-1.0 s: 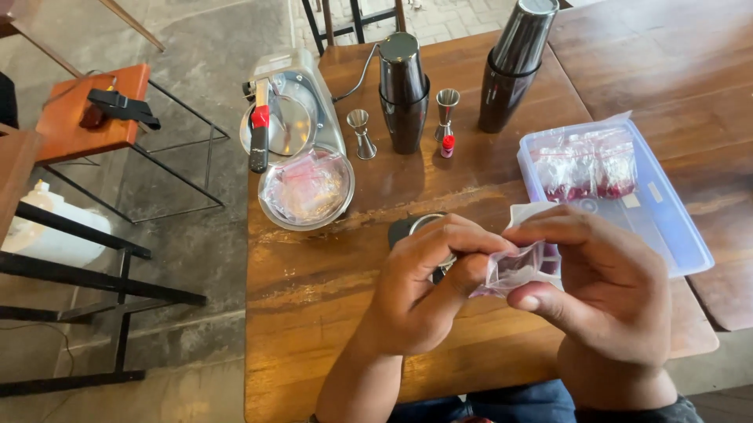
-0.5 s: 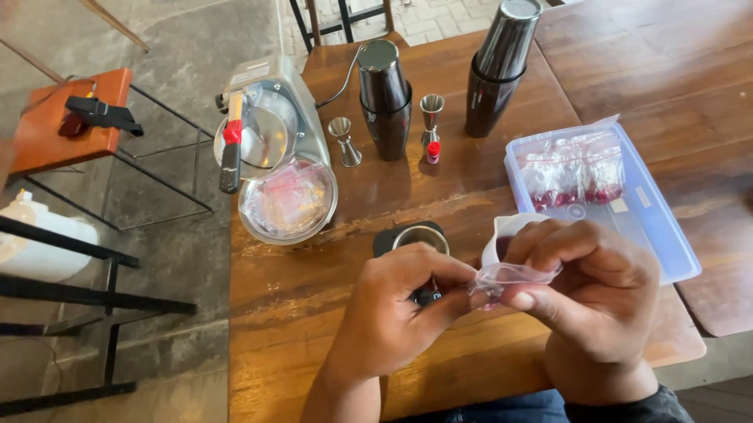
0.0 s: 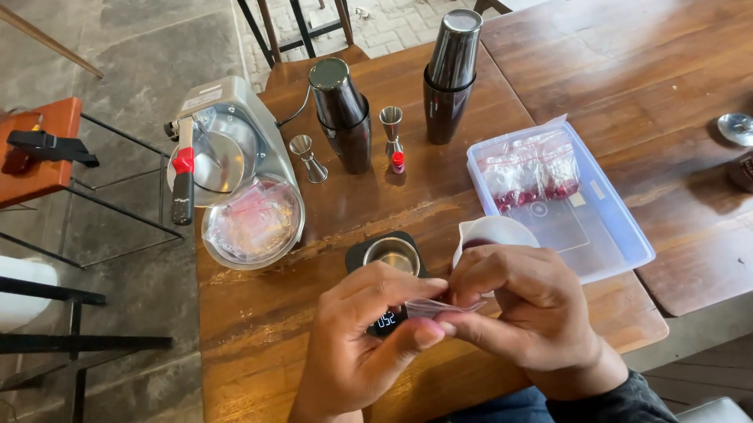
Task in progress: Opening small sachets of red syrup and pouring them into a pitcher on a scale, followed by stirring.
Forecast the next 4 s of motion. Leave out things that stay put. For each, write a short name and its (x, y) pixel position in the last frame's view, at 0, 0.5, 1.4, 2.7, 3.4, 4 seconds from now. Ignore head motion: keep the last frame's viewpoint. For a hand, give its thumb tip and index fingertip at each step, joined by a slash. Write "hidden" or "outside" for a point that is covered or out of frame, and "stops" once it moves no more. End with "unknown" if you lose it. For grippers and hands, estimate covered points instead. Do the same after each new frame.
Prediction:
small clear zip sachet with red syrup: (441, 309) (433, 286) (435, 272) (431, 289) (435, 288) (411, 298)
left hand: (436, 334)/(440, 289) (429, 295)/(422, 276) (418, 272)/(418, 281) (431, 294)/(424, 283) (419, 283)/(419, 280) (394, 295)/(396, 293)
right hand: (443, 324)/(469, 309) (440, 285)/(445, 284) (444, 267)/(451, 268) (441, 286)/(446, 286) (441, 282)/(447, 274) (437, 300)/(434, 265)

